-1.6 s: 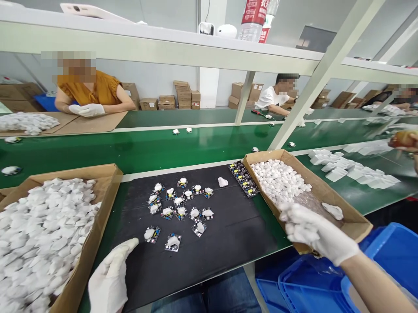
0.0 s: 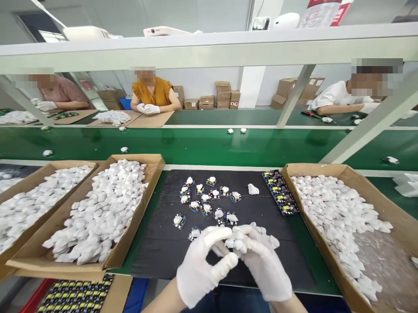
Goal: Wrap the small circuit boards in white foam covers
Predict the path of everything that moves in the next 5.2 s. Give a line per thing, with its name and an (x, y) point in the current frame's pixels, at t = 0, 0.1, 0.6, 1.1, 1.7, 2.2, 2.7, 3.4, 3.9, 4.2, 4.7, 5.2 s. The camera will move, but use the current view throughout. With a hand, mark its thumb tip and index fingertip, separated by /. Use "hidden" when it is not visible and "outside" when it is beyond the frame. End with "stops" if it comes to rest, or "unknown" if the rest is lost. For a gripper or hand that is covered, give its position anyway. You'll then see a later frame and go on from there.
bunch of white foam covers: (239, 243) (235, 246) (231, 251) (236, 248) (235, 245) (235, 242) (230, 255) (232, 250) (225, 247) (225, 246) (223, 247) (228, 255)
left hand: (229, 252)/(230, 233) (232, 253)/(234, 242) (219, 239)/(216, 236) (187, 207)/(185, 203) (181, 189)/(185, 187) (172, 191)/(174, 181) (228, 250)/(235, 252) (221, 253)/(231, 249) (179, 220)/(179, 217) (179, 217)/(179, 216) (181, 224)/(181, 211) (222, 254)/(223, 253)
right hand: (245, 235)/(237, 235) (238, 238)/(231, 239) (231, 240)/(223, 237) (236, 233)/(227, 234) (234, 228)/(227, 231) (237, 228)/(227, 225) (223, 247)/(220, 217) (221, 247)/(214, 225) (225, 239)/(219, 226) (224, 239)/(218, 228) (223, 238)/(216, 224) (219, 254)/(214, 223)

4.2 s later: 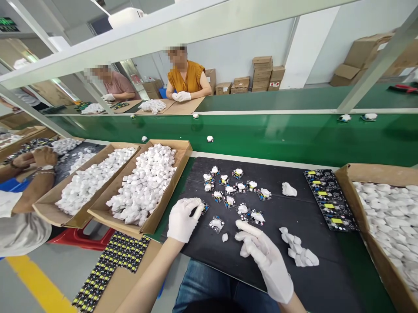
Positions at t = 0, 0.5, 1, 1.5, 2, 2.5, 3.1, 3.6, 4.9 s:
bunch of white foam covers: (247, 245) (245, 245) (250, 256) (250, 248) (254, 244) (252, 241) (253, 244) (256, 250) (264, 252)
left hand: (202, 204)/(202, 202) (203, 211)/(204, 199) (243, 252)/(245, 251) (236, 245)/(239, 243) (218, 230)/(221, 229) (216, 223)/(220, 222) (212, 223)/(215, 224) (244, 246)/(248, 242) (235, 245)/(234, 242)
right hand: (247, 238)/(241, 224) (245, 237)/(239, 220) (240, 252)/(238, 218) (242, 249)/(240, 230) (251, 242)/(248, 229) (251, 238)/(248, 227) (247, 240)/(245, 228) (245, 250)/(242, 232) (267, 247)/(259, 241)

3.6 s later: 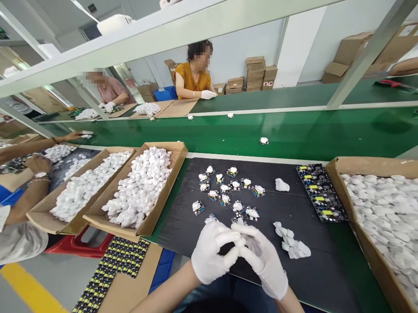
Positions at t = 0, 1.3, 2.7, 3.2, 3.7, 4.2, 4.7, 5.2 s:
left hand: (238, 241)/(241, 237) (229, 241)/(228, 239) (233, 225)/(234, 227) (226, 227)/(221, 226) (206, 235)/(209, 229) (223, 241)/(228, 238) (210, 194)/(211, 192) (211, 195)/(214, 195)
right hand: (238, 245)/(236, 229) (259, 240)/(252, 236) (252, 213)/(250, 207) (256, 212)/(254, 208) (240, 225)/(233, 211) (272, 238)/(267, 222) (278, 227)/(277, 222) (279, 227)/(276, 221)

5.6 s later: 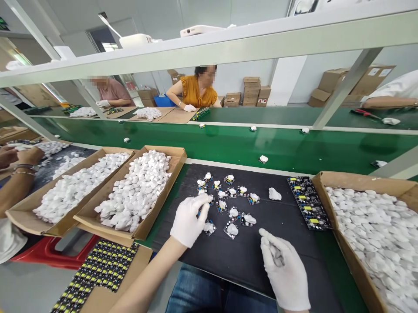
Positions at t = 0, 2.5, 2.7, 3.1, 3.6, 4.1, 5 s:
bunch of white foam covers: (276, 254) hidden (265, 251) (262, 250) (269, 251) (267, 252) (262, 252)
small circuit board with white foam: (202, 192) (201, 191) (192, 193) (185, 198) stops
left hand: (208, 206)/(211, 201) (201, 194)/(201, 190) (192, 192)/(191, 192) (181, 197)/(176, 189) (257, 252)/(263, 244) (252, 246)/(254, 249) (209, 175)/(209, 176)

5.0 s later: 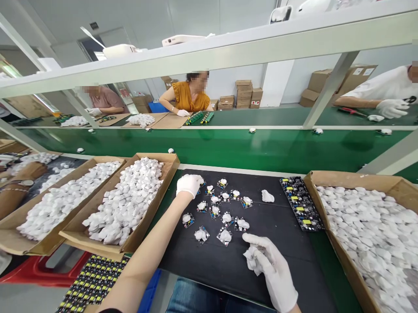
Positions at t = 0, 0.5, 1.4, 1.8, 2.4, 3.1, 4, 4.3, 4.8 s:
left hand: (201, 180)/(202, 182) (202, 181)/(206, 176) (244, 248)/(246, 252) (210, 188)/(208, 188) (210, 190)/(213, 188) (253, 244)/(251, 245) (221, 179)/(221, 179) (221, 184)/(222, 181) (222, 186)/(219, 177)
right hand: (255, 246)/(246, 238) (256, 244)/(247, 237) (258, 240)/(254, 233) (259, 239)/(255, 232) (257, 238)/(251, 232) (260, 242)/(252, 229) (258, 239)/(253, 232) (257, 238)/(252, 232) (254, 239)/(249, 232)

